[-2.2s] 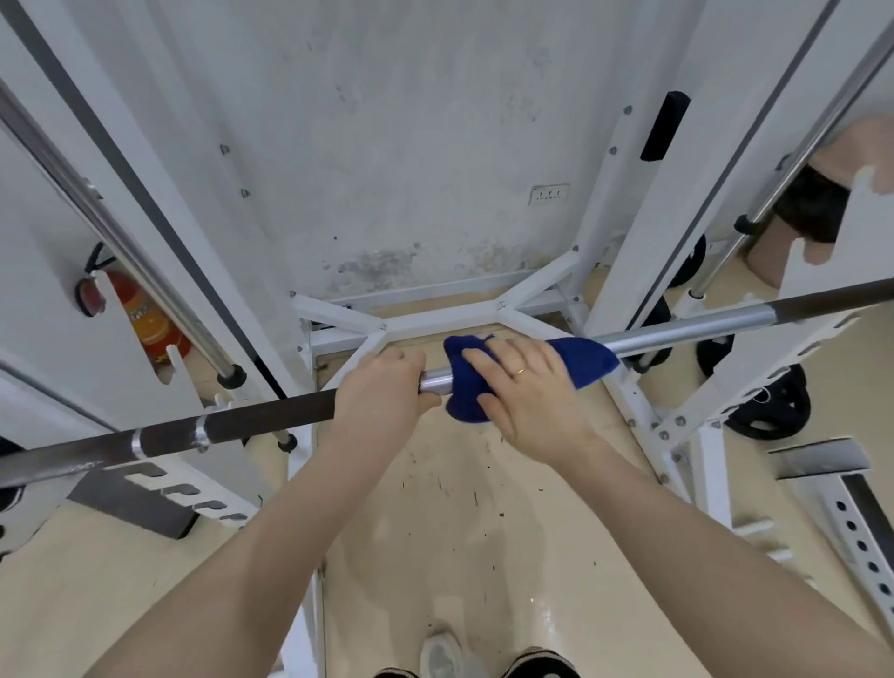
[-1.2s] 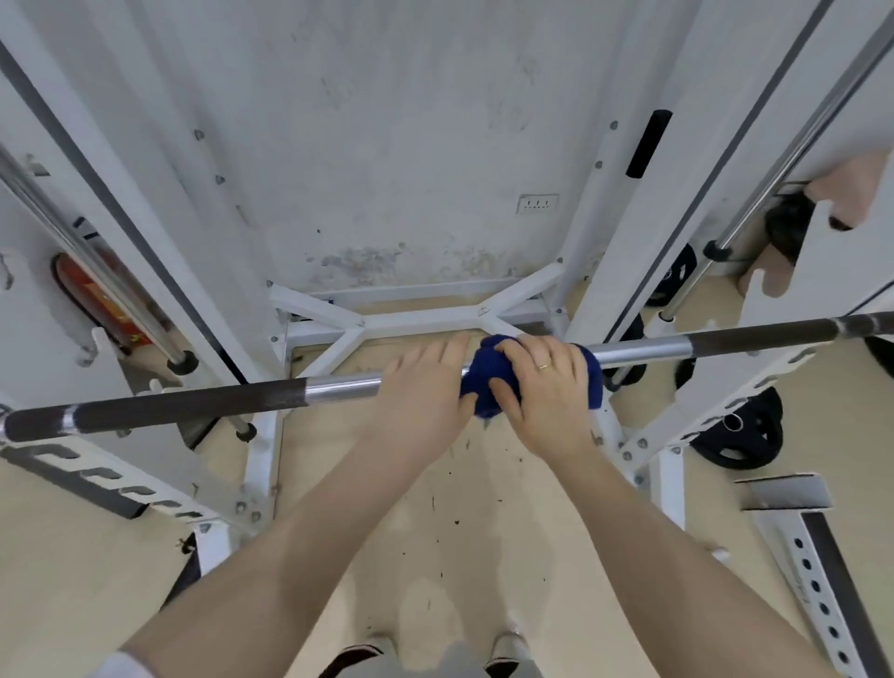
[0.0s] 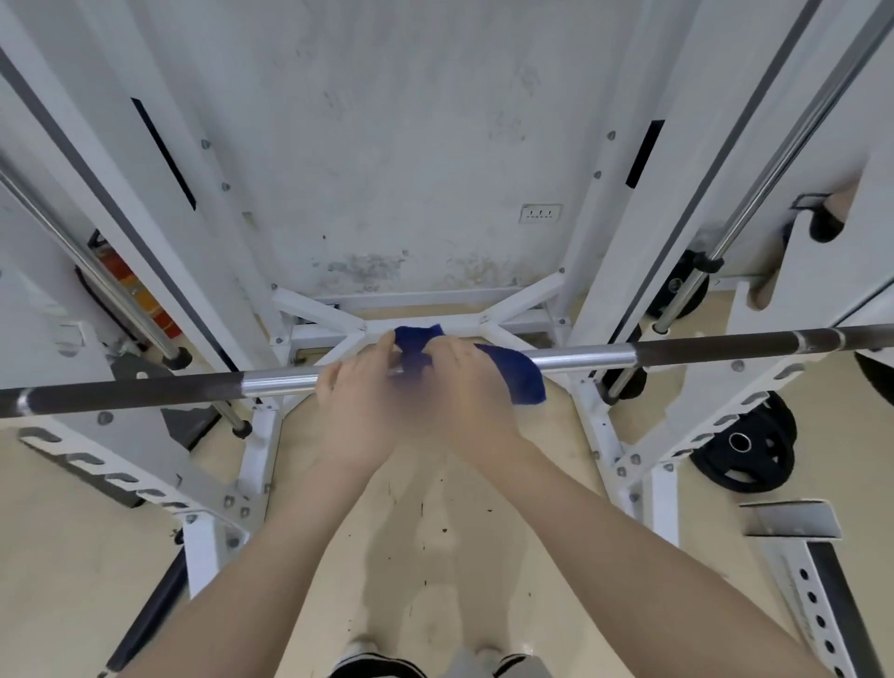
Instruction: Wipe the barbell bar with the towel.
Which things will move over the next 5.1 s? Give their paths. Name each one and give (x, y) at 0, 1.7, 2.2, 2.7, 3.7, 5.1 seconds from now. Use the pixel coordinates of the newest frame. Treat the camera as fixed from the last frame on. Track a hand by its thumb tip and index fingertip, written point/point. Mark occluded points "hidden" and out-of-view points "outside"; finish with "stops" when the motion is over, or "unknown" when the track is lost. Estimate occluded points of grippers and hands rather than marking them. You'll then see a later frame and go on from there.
blue towel: (468, 366) (396, 380) (637, 377) (706, 349) (701, 321) (810, 309)
left hand: (379, 385)/(387, 331) (365, 360)/(374, 342) (559, 361)/(569, 339) (612, 352)/(599, 335) (615, 349)/(601, 338) (722, 347)/(716, 336)
right hand: (430, 364)/(430, 362) (397, 379)/(374, 364) (677, 369)/(659, 357) (645, 343)/(644, 344) (703, 330)/(703, 299) (814, 305)/(823, 286)

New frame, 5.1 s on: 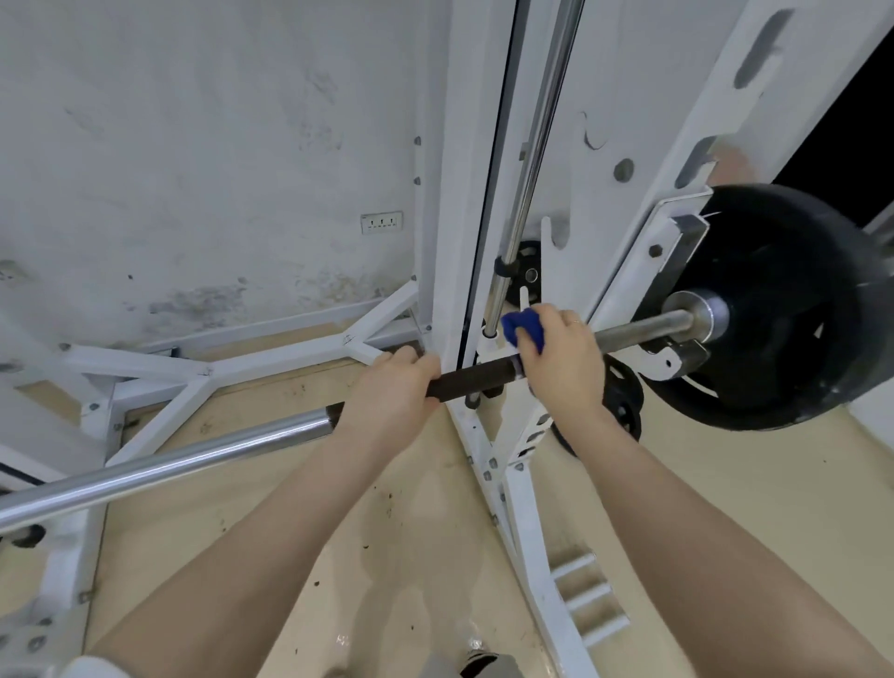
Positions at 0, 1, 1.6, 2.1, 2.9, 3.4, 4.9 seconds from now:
blue towel: (525, 330) (477, 381) (411, 404) (424, 385) (541, 330) (540, 344) (387, 414)
left hand: (435, 389)/(434, 375) (327, 416)/(319, 408) (320, 428)/(319, 413) (318, 427)/(322, 409) (469, 381)/(474, 349) (453, 359)/(471, 345) (316, 416)/(325, 410)
right hand: (525, 326)/(534, 304) (403, 354)/(415, 370) (328, 404)/(358, 405) (394, 388)/(412, 385) (541, 359)/(544, 335) (539, 335)/(540, 338) (412, 399)/(387, 395)

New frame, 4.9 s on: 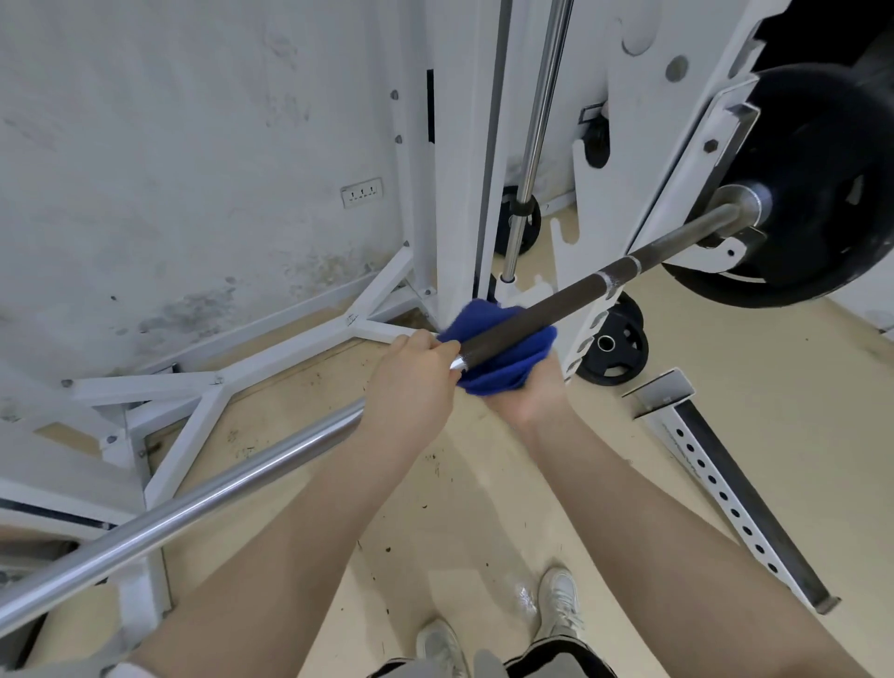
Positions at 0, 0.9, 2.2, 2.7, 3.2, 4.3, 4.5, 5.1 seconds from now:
blue towel: (497, 350) (502, 334) (613, 287) (530, 347) (745, 267) (773, 174) (858, 112) outside
left hand: (450, 359)/(450, 354) (447, 361)/(459, 347) (591, 273)/(582, 285) (515, 275)/(523, 296) (624, 270)/(630, 264) (772, 161)/(779, 138) (831, 129)/(847, 97) outside
right hand: (516, 331)/(496, 331) (536, 323)/(513, 323) (621, 275)/(614, 267) (537, 312)/(514, 313) (779, 247)/(755, 255) (759, 187)/(744, 176) (857, 126)/(838, 106) outside

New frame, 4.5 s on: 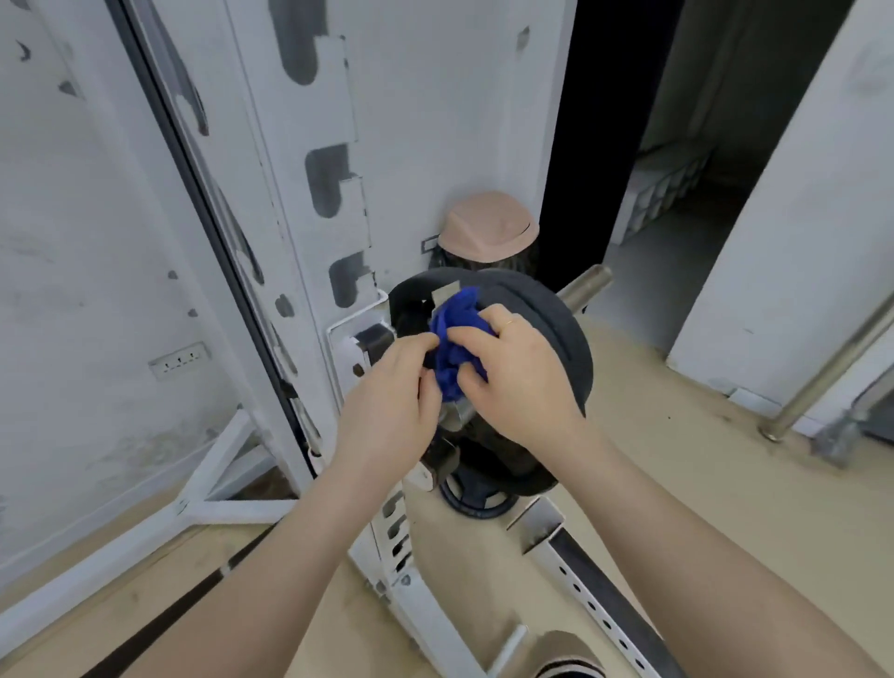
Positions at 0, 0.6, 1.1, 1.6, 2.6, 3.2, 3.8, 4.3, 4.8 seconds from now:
blue towel: (458, 343) (571, 311) (549, 295) (538, 323) (582, 281) (588, 282) (528, 319) (527, 334) (536, 330)
left hand: (430, 368)/(441, 330) (547, 274)/(530, 241) (600, 325)/(554, 266) (577, 311)/(535, 260) (579, 313)/(563, 281) (578, 303)/(563, 284) (565, 303)/(539, 278) (560, 312)/(524, 300) (578, 307)/(547, 287)
right hand: (461, 356)/(447, 332) (592, 291)/(577, 289) (536, 327)/(518, 325) (515, 355)/(499, 336) (582, 298)/(570, 287) (576, 308)/(563, 291) (535, 361)/(519, 348) (518, 321)/(509, 316) (510, 312)/(516, 313)

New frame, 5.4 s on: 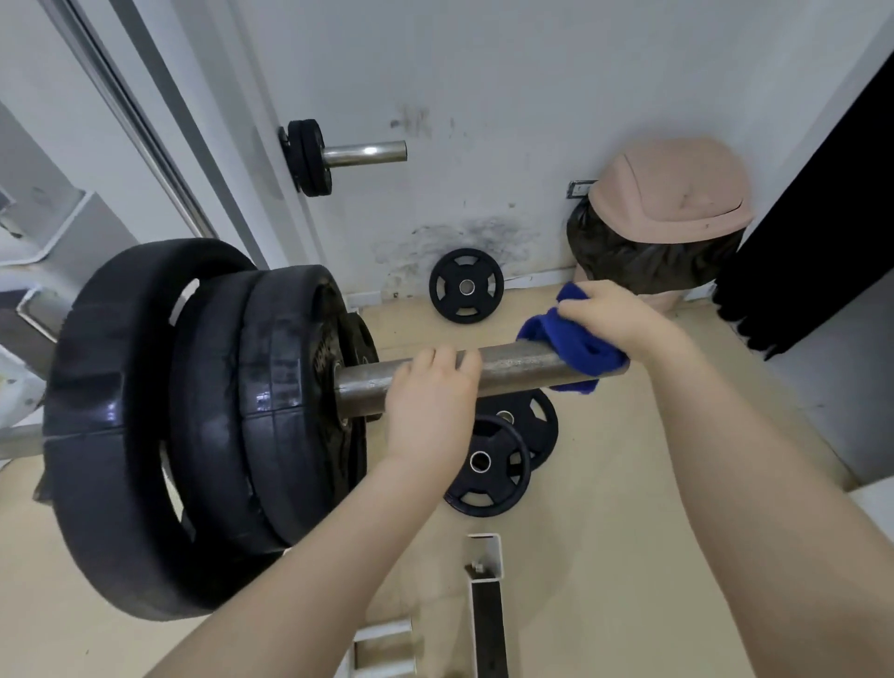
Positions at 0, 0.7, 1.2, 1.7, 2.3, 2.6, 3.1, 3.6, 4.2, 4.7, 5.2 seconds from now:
blue towel: (573, 340) (520, 404) (547, 394) (450, 403) (610, 400) (616, 365) (571, 438) (356, 542) outside outside outside
left hand: (448, 388)/(466, 343) (450, 377)/(465, 333) (409, 382)/(440, 341) (338, 404)/(370, 395) (494, 422)/(504, 353) (488, 429)/(502, 354) (488, 419)/(503, 361) (333, 519)/(344, 464) outside outside outside
right hand: (556, 310)/(566, 325) (526, 390)/(516, 373) (548, 381)/(538, 362) (449, 395)/(446, 385) (627, 386)/(612, 374) (631, 348)/(617, 321) (587, 405)/(583, 406) (332, 386)/(316, 428) outside outside outside

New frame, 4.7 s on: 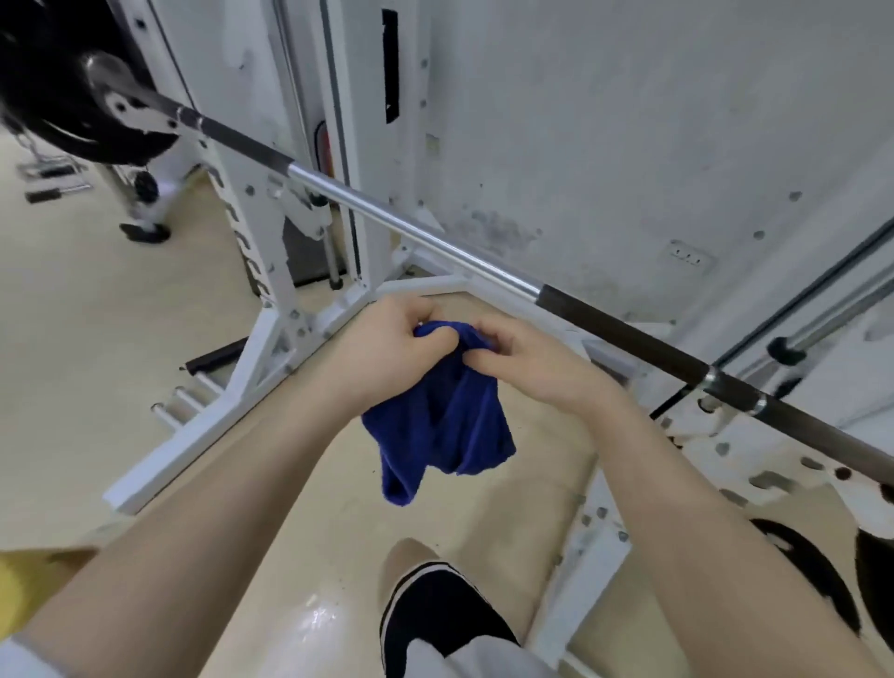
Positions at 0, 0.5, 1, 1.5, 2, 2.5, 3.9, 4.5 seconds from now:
blue towel: (440, 408) (289, 198) (222, 130) (216, 166) (235, 173) (227, 169) (212, 149) (215, 152)
left hand: (452, 324)/(438, 346) (282, 127)/(275, 143) (194, 97)/(189, 109) (197, 136)/(189, 146) (205, 129)/(218, 120) (204, 136)/(210, 126) (190, 118)/(193, 119) (191, 119)/(196, 116)
right hand: (464, 359)/(443, 352) (298, 166)/(308, 193) (261, 96)/(244, 96) (211, 119)/(236, 145) (226, 154)/(242, 151) (205, 144)/(230, 160) (196, 122)/(214, 120) (183, 129)/(214, 154)

